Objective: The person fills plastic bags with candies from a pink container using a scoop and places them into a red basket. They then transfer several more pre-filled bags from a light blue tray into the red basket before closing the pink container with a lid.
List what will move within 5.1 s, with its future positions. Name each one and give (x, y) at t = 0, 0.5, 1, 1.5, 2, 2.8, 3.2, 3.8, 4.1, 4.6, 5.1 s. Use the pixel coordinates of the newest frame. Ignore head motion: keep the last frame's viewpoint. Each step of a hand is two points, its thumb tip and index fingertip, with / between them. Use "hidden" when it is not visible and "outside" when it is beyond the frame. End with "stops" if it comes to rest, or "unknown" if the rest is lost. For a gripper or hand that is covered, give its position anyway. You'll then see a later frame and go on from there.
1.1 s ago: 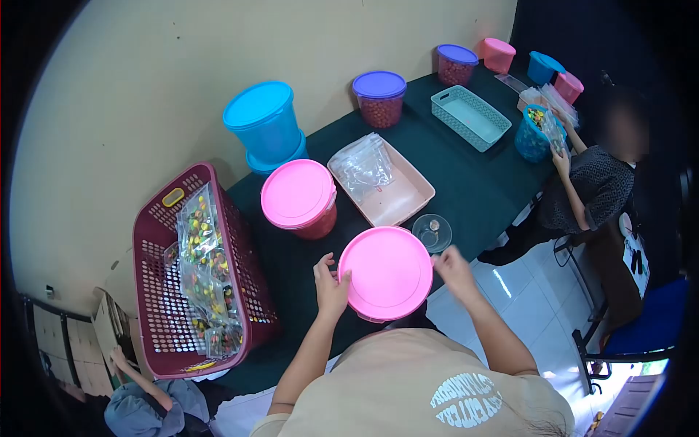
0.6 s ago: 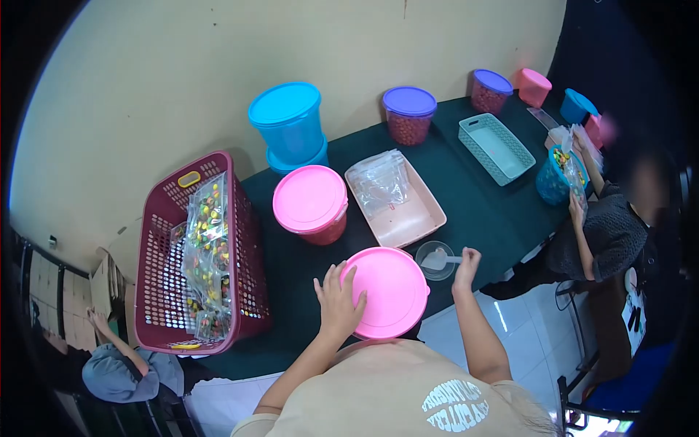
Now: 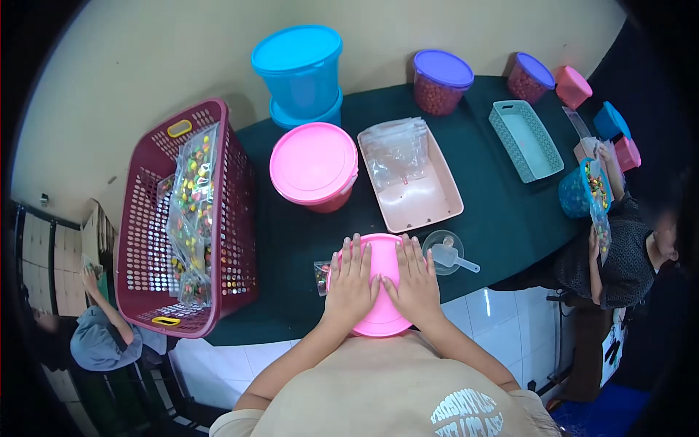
round pink lid: (379, 284) (377, 281) (380, 285) (378, 285) (379, 282) (373, 269) (378, 269) (376, 265) (377, 264) (374, 269) (375, 272)
right hand: (385, 281)/(400, 244) (385, 277)/(397, 241) (390, 282)/(401, 250) (385, 296)/(391, 265) (393, 273)/(408, 237) (399, 272)/(401, 248) (406, 269)/(401, 249) (386, 270)/(396, 235) (385, 271)/(395, 235) (407, 270)/(397, 246) (401, 268)/(394, 242)

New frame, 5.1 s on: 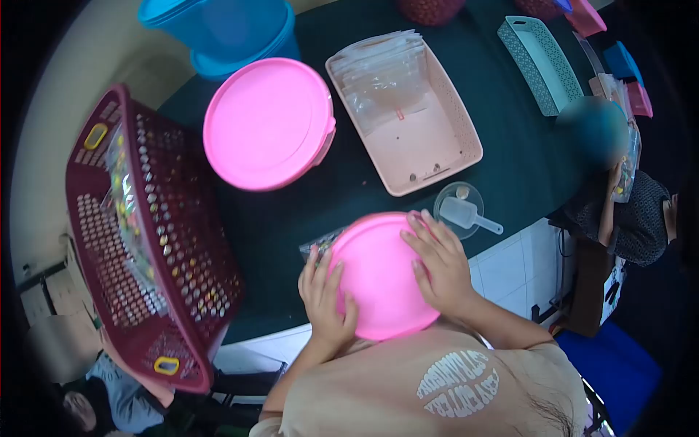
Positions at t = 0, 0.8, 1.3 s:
left hand: (349, 293)/(339, 261) (381, 274)/(361, 238) (380, 277)/(362, 241)
right hand: (418, 264)/(407, 232) (377, 260)/(368, 219) (372, 262)/(367, 219)

